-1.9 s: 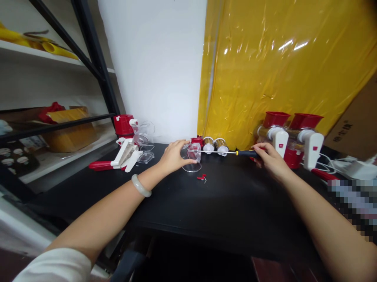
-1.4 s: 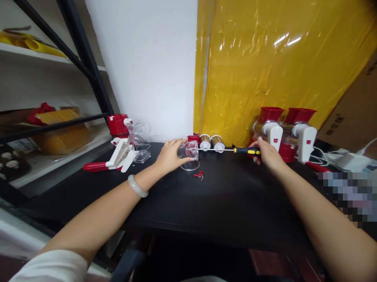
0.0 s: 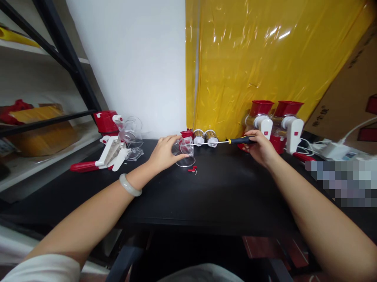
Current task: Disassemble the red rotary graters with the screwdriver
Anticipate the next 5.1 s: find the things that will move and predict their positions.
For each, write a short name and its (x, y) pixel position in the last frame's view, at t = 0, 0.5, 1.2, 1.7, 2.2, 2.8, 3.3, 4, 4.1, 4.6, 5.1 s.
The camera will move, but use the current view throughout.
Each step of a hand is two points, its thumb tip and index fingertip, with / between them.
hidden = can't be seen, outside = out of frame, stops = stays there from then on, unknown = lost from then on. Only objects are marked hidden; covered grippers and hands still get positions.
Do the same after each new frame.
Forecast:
clear plastic grater housing: (184, 150) (184, 150) (181, 150) (177, 151) (165, 129) (186, 94) (175, 100) (176, 99) (176, 99) (176, 96) (179, 91)
black and yellow screwdriver: (229, 141) (230, 141) (229, 142) (227, 144) (219, 143) (214, 152) (213, 152) (213, 153) (213, 153) (211, 153) (206, 155)
left hand: (188, 156)/(183, 137) (188, 156)/(183, 137) (179, 159)/(182, 136) (163, 160)/(167, 147) (153, 123)/(151, 114) (181, 73)/(170, 61) (171, 81)/(162, 70) (172, 80)/(163, 68) (172, 80)/(163, 68) (171, 76)/(162, 64) (174, 71)/(164, 56)
right hand: (248, 135)/(249, 135) (249, 135)/(253, 135) (245, 140)/(246, 136) (242, 137)/(242, 138) (230, 151)/(225, 147) (212, 166)/(212, 158) (211, 163)/(213, 159) (212, 162)/(212, 157) (212, 162)/(213, 158) (209, 161)/(211, 157) (206, 164)/(206, 159)

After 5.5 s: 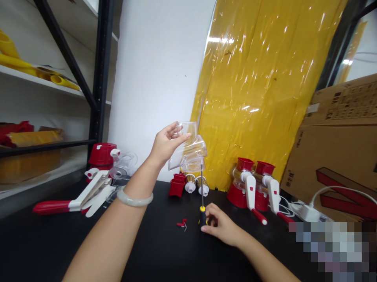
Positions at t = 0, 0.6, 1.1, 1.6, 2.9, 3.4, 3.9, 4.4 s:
clear plastic grater housing: (189, 148) (190, 148) (188, 145) (197, 142) (197, 139) (199, 142) stops
left hand: (190, 136)/(183, 125) (191, 137)/(184, 125) (189, 132)/(185, 124) (195, 156)/(189, 131) (197, 148)/(188, 136) (198, 151)/(190, 138) stops
right hand: (201, 230)/(206, 222) (199, 230)/(207, 219) (190, 223)/(195, 218) (190, 219)/(191, 215) (193, 223)/(194, 219) (193, 222)/(193, 218) (192, 222)/(193, 218) (192, 221)/(191, 214)

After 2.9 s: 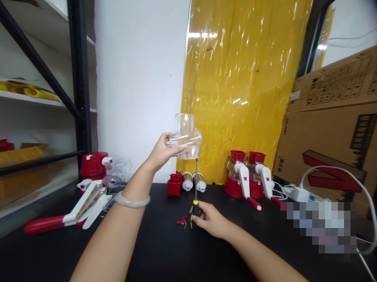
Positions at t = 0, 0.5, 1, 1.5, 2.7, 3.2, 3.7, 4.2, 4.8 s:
left hand: (186, 147)/(177, 137) (187, 150)/(179, 138) (188, 151)/(179, 139) (188, 151)/(178, 139) stops
right hand: (192, 219)/(192, 216) (192, 219)/(191, 215) (191, 219)/(191, 215) (190, 217)/(189, 211) (195, 212)/(191, 198) (195, 211)/(194, 195) (194, 211)/(197, 192) stops

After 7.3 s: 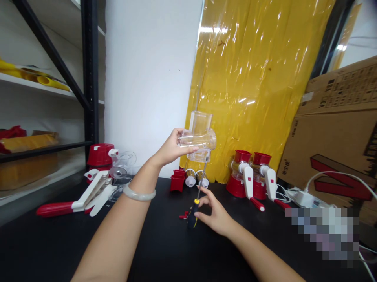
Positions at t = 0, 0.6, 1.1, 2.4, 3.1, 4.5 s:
clear plastic grater housing: (199, 138) (199, 138) (193, 128) (211, 164) (195, 168) (186, 129)
black and yellow screwdriver: (197, 201) (195, 200) (199, 199) (232, 184) (223, 187) (209, 194)
left hand: (197, 150)/(188, 135) (198, 149)/(189, 135) (192, 140)/(182, 129) (207, 177)/(203, 160) (193, 180)/(191, 172) (190, 140)/(185, 138)
right hand: (196, 214)/(199, 188) (193, 216)/(193, 193) (194, 210)/(192, 205) (217, 185)/(220, 180) (207, 198)/(210, 189) (206, 196)/(207, 202)

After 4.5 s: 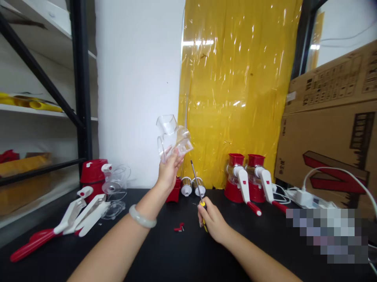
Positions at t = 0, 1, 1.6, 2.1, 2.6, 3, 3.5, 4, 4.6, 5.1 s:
clear plastic grater housing: (173, 139) (181, 145) (181, 146) (185, 149) stops
black and yellow screwdriver: (202, 203) (204, 203) (202, 204) (199, 208) (199, 208) (198, 209) (198, 209) (199, 210) stops
left hand: (177, 150)/(173, 148) (183, 161)/(179, 152) (183, 161)/(178, 152) (188, 167)/(178, 152) stops
right hand: (198, 205)/(200, 212) (199, 204)/(200, 213) (199, 205)/(199, 214) (194, 209)/(195, 216) (195, 213)/(194, 200) (196, 213)/(196, 195) (197, 213)/(198, 194) (194, 216)/(199, 193) (197, 215)/(198, 192) (195, 218)/(196, 196)

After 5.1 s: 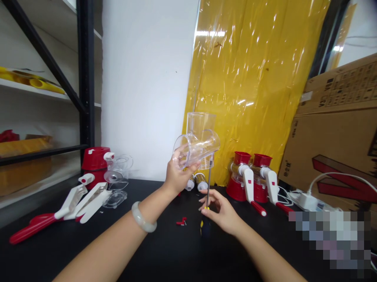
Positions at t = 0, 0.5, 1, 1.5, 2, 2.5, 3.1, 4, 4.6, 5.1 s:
right hand: (201, 213)/(201, 191) (201, 221)/(200, 195) (198, 219)/(196, 213) (198, 216)/(196, 212) (200, 213)/(196, 211) (202, 211)/(198, 210) (202, 209)/(199, 208) (195, 212)/(205, 213) (197, 209)/(208, 213) (198, 208)/(208, 213)

